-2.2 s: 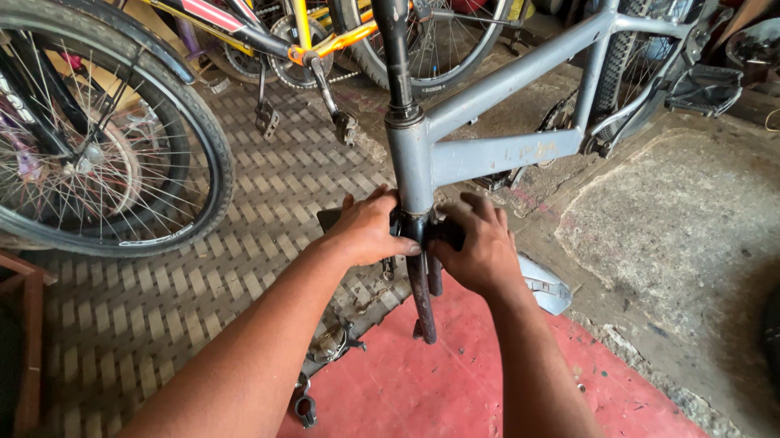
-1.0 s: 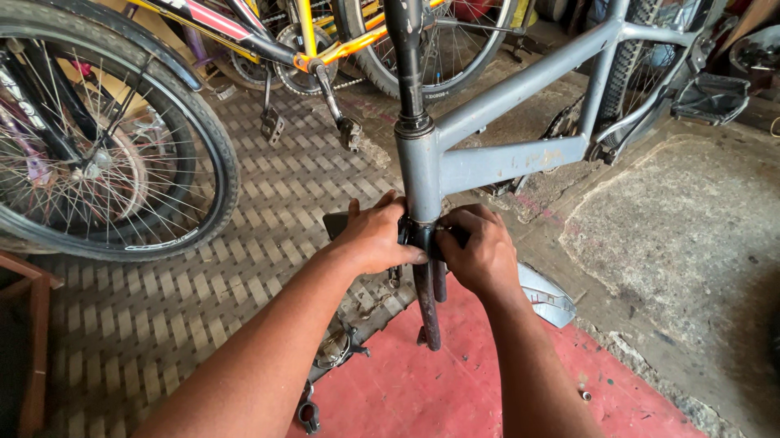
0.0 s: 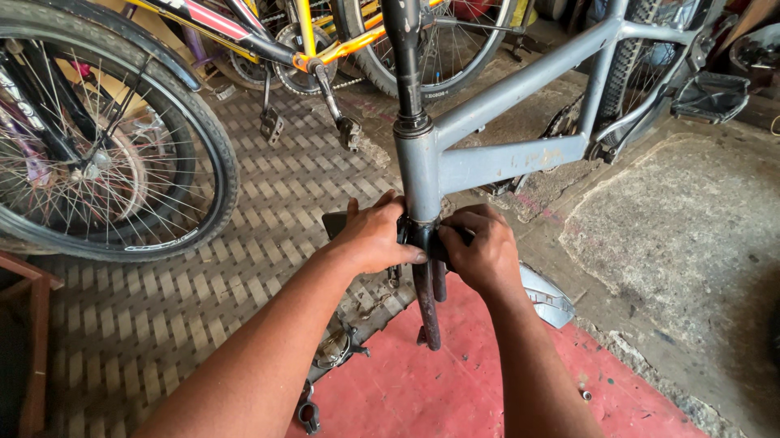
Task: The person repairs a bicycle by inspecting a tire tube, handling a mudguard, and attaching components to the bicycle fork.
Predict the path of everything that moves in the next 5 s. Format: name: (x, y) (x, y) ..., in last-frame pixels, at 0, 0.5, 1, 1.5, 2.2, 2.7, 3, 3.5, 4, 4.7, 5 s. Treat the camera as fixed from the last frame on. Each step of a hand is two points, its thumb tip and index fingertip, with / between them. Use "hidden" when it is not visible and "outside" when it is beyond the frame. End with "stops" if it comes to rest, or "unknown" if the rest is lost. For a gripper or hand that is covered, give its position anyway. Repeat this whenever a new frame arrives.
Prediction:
grey bicycle with black fork and handlebar: (420, 170) (421, 170) (441, 155) (318, 153) (310, 187) (521, 251) (707, 217) (737, 192) (711, 197) (608, 191) (289, 194)
grey and black mudguard: (542, 294) (542, 293) (486, 251) (502, 254) stops
left hand: (421, 261)/(410, 204) (422, 262)/(411, 204) (434, 246)/(421, 203) (415, 179)/(401, 162) outside unknown
right hand: (445, 232)/(449, 222) (453, 218)/(459, 204) unknown

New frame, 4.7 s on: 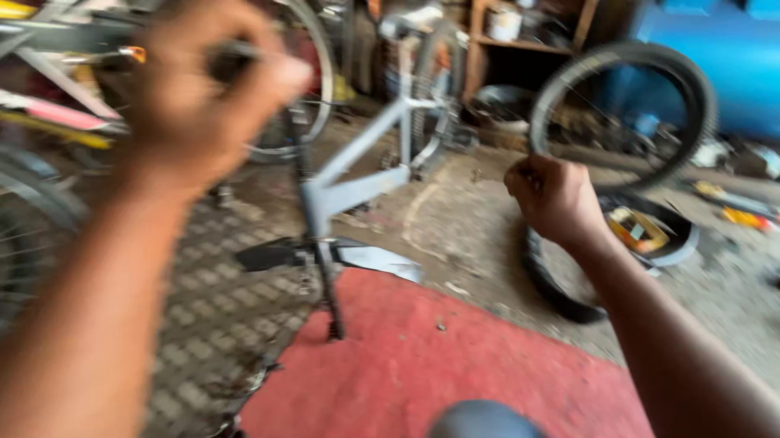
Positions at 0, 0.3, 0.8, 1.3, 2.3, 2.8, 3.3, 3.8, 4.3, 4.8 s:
grey bicycle with black fork and handlebar: (319, 204) (188, 232) (191, 217) (244, 214) (274, 218) stops
grey and black mudguard: (366, 258) (366, 258) (366, 258) (358, 276) (347, 268) (353, 262) (385, 272) (389, 268) (339, 271) (386, 271)
small steel wrench: (526, 178) outside hidden hidden (350, 248) (297, 270) (308, 262) (322, 263) (324, 220) (320, 266)
left hand: (300, 78)/(273, 76) (232, 80)/(189, 36) (305, 284)/(257, 219) (279, 311)/(278, 265) (278, 292)/(271, 256) (275, 286)/(273, 257) (270, 289)/(269, 269) (277, 292)/(273, 263) (275, 290)/(269, 262) (274, 293)/(267, 271)
right hand: (510, 180)/(515, 178) outside outside (127, 19)/(110, 32) (328, 246)/(331, 240) (299, 275)/(297, 271) (293, 263)/(294, 253) (302, 262)/(307, 257) (299, 226)/(305, 229) (295, 258)/(302, 256)

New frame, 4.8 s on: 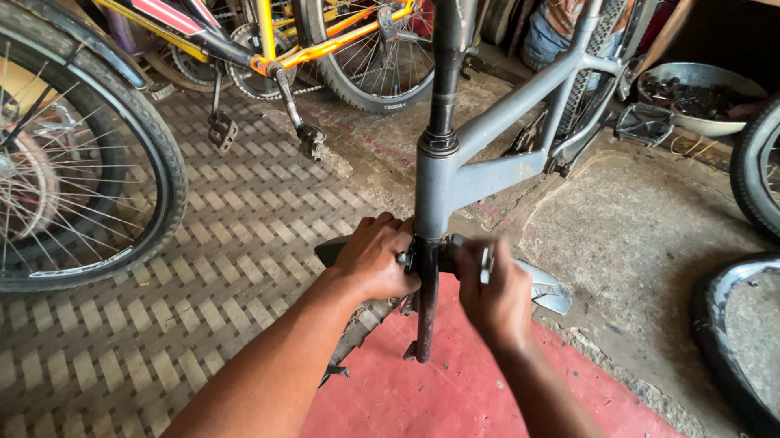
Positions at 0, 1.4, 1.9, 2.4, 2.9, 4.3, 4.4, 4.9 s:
grey and black mudguard: (530, 280) (520, 273) (531, 276) (541, 285) (510, 270) (500, 266) (500, 266) (535, 282)
small steel wrench: (485, 262) (477, 278) (483, 267) (490, 201) (467, 283) (468, 292) (468, 291) (483, 267)
left hand: (417, 275)/(412, 246) (421, 270)/(417, 240) (417, 270)/(416, 243) (421, 266)/(416, 238) (418, 271)/(414, 242) (412, 313)/(412, 223) (412, 312)/(414, 225) (410, 305)/(415, 239)
right hand: (466, 246)/(474, 246) (457, 254)/(465, 252) (464, 248)/(470, 248) (468, 210)/(474, 220) (455, 269)/(461, 265) (456, 282)/(461, 274) (456, 283)/(460, 274) (461, 254)/(464, 250)

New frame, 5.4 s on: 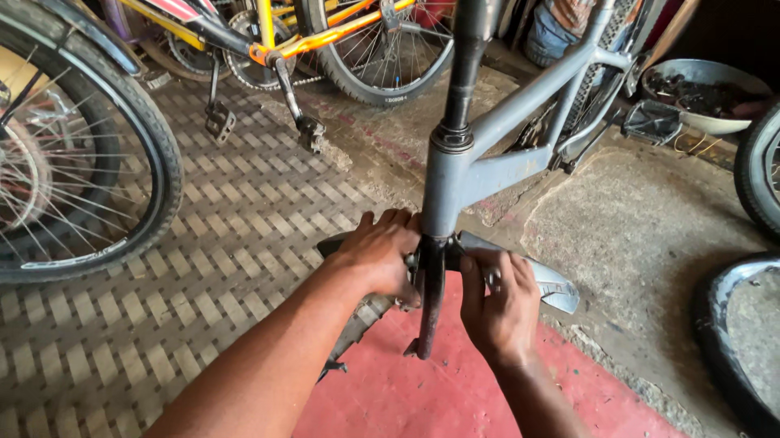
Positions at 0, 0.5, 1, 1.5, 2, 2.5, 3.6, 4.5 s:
grey and black mudguard: (542, 280) (526, 271) (549, 290) (508, 271) (548, 288) (505, 268) (545, 286) (510, 269)
small steel wrench: (489, 275) (488, 280) (501, 280) (466, 296) (487, 265) (460, 265) (482, 265) (470, 273)
right hand: (470, 261)/(474, 259) (464, 265)/(470, 258) (481, 258)/(482, 256) (456, 290)/(460, 280) (471, 246)/(468, 246) (463, 278)/(461, 273) (464, 246)/(463, 251) (471, 285)/(469, 273)

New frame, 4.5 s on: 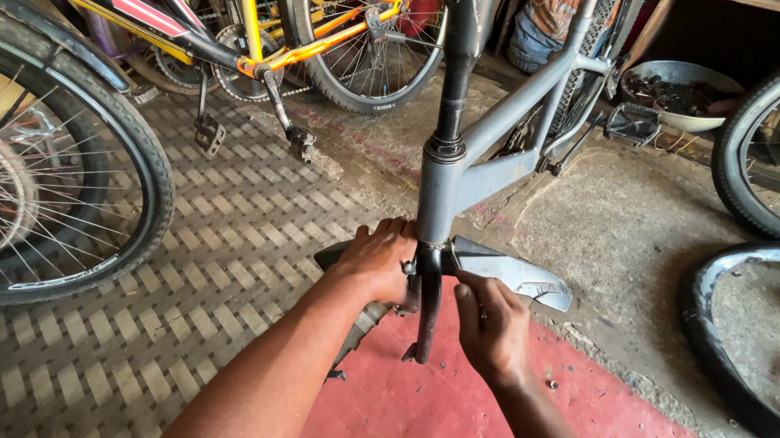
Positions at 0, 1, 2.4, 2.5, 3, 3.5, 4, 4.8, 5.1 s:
grey bicycle with black fork and handlebar: (440, 191) (444, 185) (431, 187) (430, 183) (434, 187) (429, 186) (427, 184) stops
grey and black mudguard: (502, 268) (505, 286) (508, 282) (509, 289) (442, 280) (482, 273) (469, 273) (480, 260) (485, 263)
small steel wrench: (463, 273) (481, 270) (459, 243) (458, 240) (497, 245) (450, 269) (449, 258) (457, 262) (450, 275)
left hand: (413, 304)/(413, 243) (411, 308)/(423, 246) (404, 307)/(415, 252) (403, 305)/(414, 243) (404, 308)/(416, 241) (415, 314)/(413, 233) (412, 312)/(415, 233) (410, 310)/(418, 229) (412, 311)/(412, 227)
right hand: (464, 285)/(463, 273) (470, 257)/(466, 247) (468, 242)/(465, 235) (474, 233)/(472, 227) (491, 234)/(491, 233) (450, 291)/(458, 281) (451, 275)/(447, 260) (458, 273)/(457, 261) (442, 293)/(451, 270)

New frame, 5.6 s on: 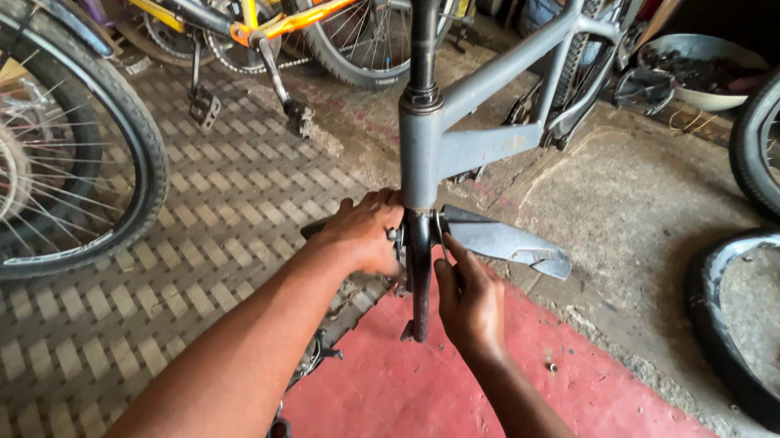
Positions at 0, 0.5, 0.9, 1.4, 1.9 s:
small steel wrench: (444, 245) (449, 233) (539, 299) hidden hidden
left hand: (400, 282)/(404, 202) (394, 282)/(405, 194) (395, 276)/(396, 189) (403, 280)/(403, 197) (434, 257)/(403, 164)
right hand: (442, 263)/(449, 237) (456, 248)/(457, 227) (560, 324)/(551, 313) unknown

